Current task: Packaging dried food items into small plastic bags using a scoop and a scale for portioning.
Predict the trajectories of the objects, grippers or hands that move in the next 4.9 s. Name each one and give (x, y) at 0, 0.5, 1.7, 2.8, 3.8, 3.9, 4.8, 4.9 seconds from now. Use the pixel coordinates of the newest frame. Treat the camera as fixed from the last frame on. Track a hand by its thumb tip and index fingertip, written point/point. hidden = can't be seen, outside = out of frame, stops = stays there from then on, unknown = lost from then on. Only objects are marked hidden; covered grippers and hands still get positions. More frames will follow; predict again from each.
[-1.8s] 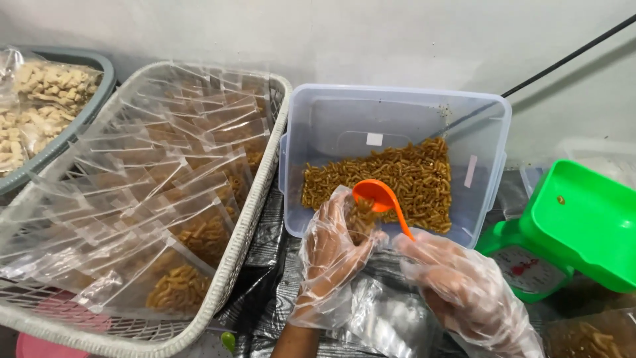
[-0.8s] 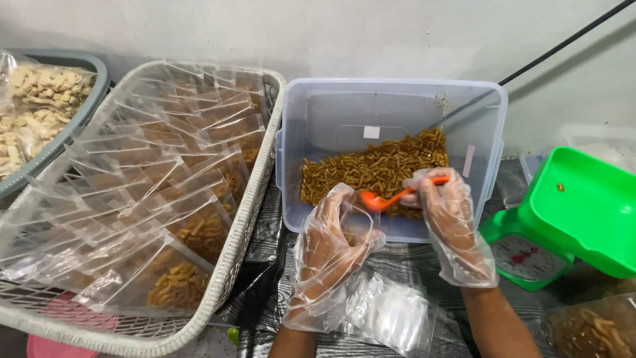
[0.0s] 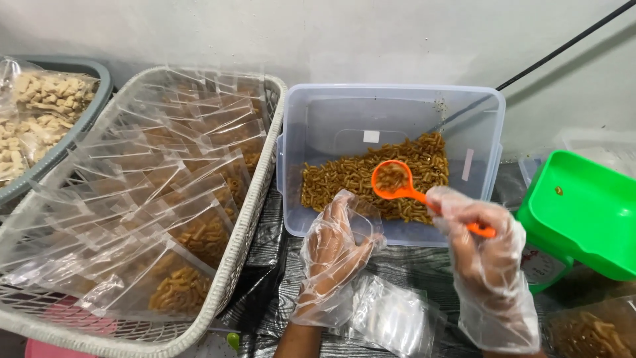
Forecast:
orange plastic scoop: (408, 192) (404, 196) (429, 189) (415, 194) (436, 188) (435, 186) (384, 203) (396, 199)
right hand: (447, 218)/(455, 214) (438, 263)/(431, 249) (448, 175)/(450, 176) (446, 231)/(450, 224) (452, 174)/(459, 178) (449, 175)/(455, 178) (428, 291)/(415, 249) (428, 276)/(415, 259)

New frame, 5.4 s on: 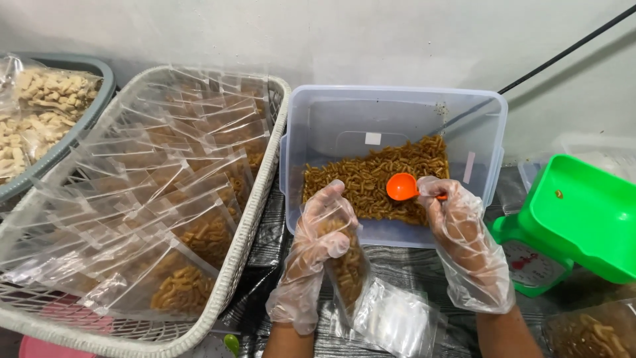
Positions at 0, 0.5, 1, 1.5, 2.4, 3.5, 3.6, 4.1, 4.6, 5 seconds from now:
orange plastic scoop: (413, 191) (405, 201) (404, 201) (409, 209) stops
small clear plastic snack bag: (347, 264) (358, 258) (351, 307) (338, 326) (378, 312) (394, 293) (394, 292) (397, 295) (401, 294) (403, 299)
left hand: (352, 244)/(340, 184) (379, 265)/(358, 200) (328, 270)/(353, 217) (329, 297)/(340, 245) (407, 333)/(360, 265) (357, 307)/(352, 297) (358, 309)/(353, 300) (356, 319)/(360, 295) (364, 316)/(357, 308) (358, 307)/(365, 298)
right hand: (421, 195)/(424, 194) (430, 203)/(424, 213) (411, 218)/(421, 214) (400, 261)/(403, 241) (395, 311)/(399, 318) (444, 293)/(435, 285) (440, 287)/(429, 281) (450, 281)/(438, 279) (460, 280)/(447, 279) (458, 297)/(444, 294)

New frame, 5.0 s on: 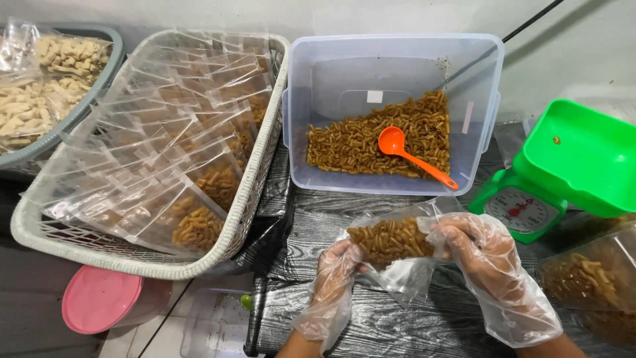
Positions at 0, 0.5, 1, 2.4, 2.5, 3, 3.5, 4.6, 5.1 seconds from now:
small clear plastic snack bag: (399, 239) (407, 241) (407, 245) (430, 243) (429, 243) (430, 240) (437, 247) (472, 235) (517, 216)
left hand: (359, 250)/(366, 244) (359, 250)/(369, 234) (367, 249)/(373, 234) (387, 252)/(390, 249) (382, 252)/(382, 255) (397, 272)/(382, 252) (386, 279)/(392, 251) (451, 251)/(449, 213) (496, 200)/(497, 198)
right hand: (448, 229)/(436, 229) (460, 228)/(448, 230) (456, 233)/(446, 240) (490, 227)/(479, 234) (492, 228)/(481, 229) (479, 212)/(470, 221) (478, 214)/(474, 219) (514, 271)/(522, 232) (575, 223)/(566, 224)

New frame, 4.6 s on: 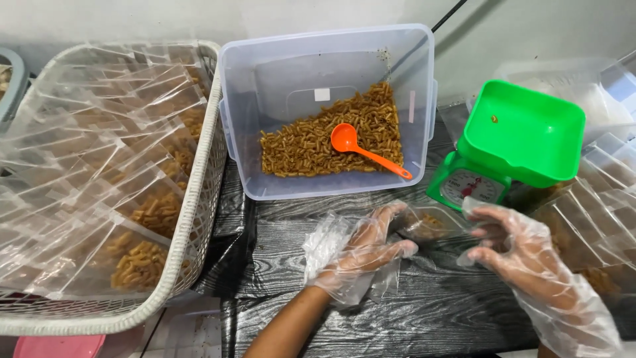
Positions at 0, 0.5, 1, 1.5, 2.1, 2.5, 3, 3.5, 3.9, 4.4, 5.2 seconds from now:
small clear plastic snack bag: (429, 225) (466, 202) (551, 108) (542, 115) (536, 115) (561, 116) (406, 219) (382, 236) (378, 241) (373, 232) (461, 238)
left hand: (410, 245)/(406, 206) (445, 190)/(446, 187) (535, 76)/(534, 83) (521, 104)/(532, 67) (499, 106)/(509, 64) (549, 105)/(544, 52) (395, 203)/(404, 195) (367, 218)/(372, 219) (370, 225)/(372, 224) (387, 266)/(343, 201) (446, 247)/(433, 214)
right hand: (472, 253)/(475, 213) (518, 202)/(510, 203) (628, 92)/(625, 96) (580, 116)/(601, 87) (589, 97)/(598, 87) outside (431, 206)/(425, 205) (400, 226)/(400, 230) (398, 246)/(391, 254) (388, 244)/(395, 241) (503, 239)/(504, 238)

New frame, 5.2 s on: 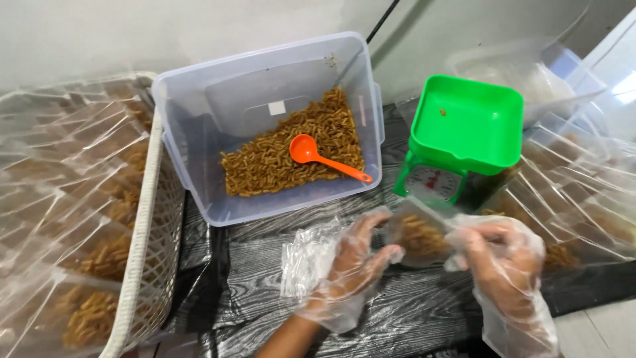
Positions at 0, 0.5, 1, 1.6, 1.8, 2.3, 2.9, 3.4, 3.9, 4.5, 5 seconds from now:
small clear plastic snack bag: (423, 235) (493, 231) (526, 244) (532, 243) (522, 249) stops
small clear plastic snack bag: hidden hidden hidden hidden hidden (347, 271) (336, 261) (314, 282) (304, 280) (301, 288) (295, 293)
left hand: (404, 249)/(392, 216) (474, 264)/(460, 239) (506, 274)/(480, 218) (509, 274)/(481, 215) (491, 267)/(474, 213) (324, 268)/(322, 238) (298, 280)/(271, 238) (269, 348)/(260, 228) (313, 319)/(280, 225) (303, 340)/(303, 238) (305, 283)/(305, 227)
right hand: (458, 232)/(460, 231) (535, 243)/(532, 244) (563, 253)/(603, 245) (568, 254)/(615, 250) (549, 260)/(567, 254) (367, 296)/(371, 245) (393, 255)/(389, 234) (360, 272)/(359, 250) (329, 272)/(318, 251) (325, 287)/(325, 277) (303, 246)/(281, 239)

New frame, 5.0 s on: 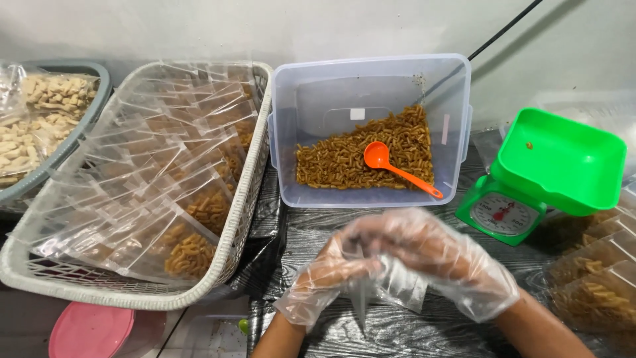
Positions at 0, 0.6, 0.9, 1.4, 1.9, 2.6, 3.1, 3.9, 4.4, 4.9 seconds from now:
orange plastic scoop: (389, 166) (373, 163) (347, 178) (377, 167) (362, 181) (365, 183) (400, 156) (365, 174) (358, 161) (390, 158)
small clear plastic snack bag: (362, 276) (336, 244) (335, 243) (336, 234) (338, 228) stops
left hand: (373, 269)/(377, 222) (354, 241)/(323, 205) (357, 243)/(322, 206) (359, 241)/(326, 203) (359, 233)/(325, 200) (356, 236)/(323, 204) (361, 238)/(330, 203) stops
right hand: (379, 235)/(360, 224) (399, 170)/(401, 173) (375, 181)/(370, 176) (383, 176)/(382, 174) (386, 190)/(394, 208) (375, 151)/(369, 139) (387, 154)/(380, 144) (398, 227)/(390, 217) (376, 172)/(371, 163) (403, 180)/(398, 167)

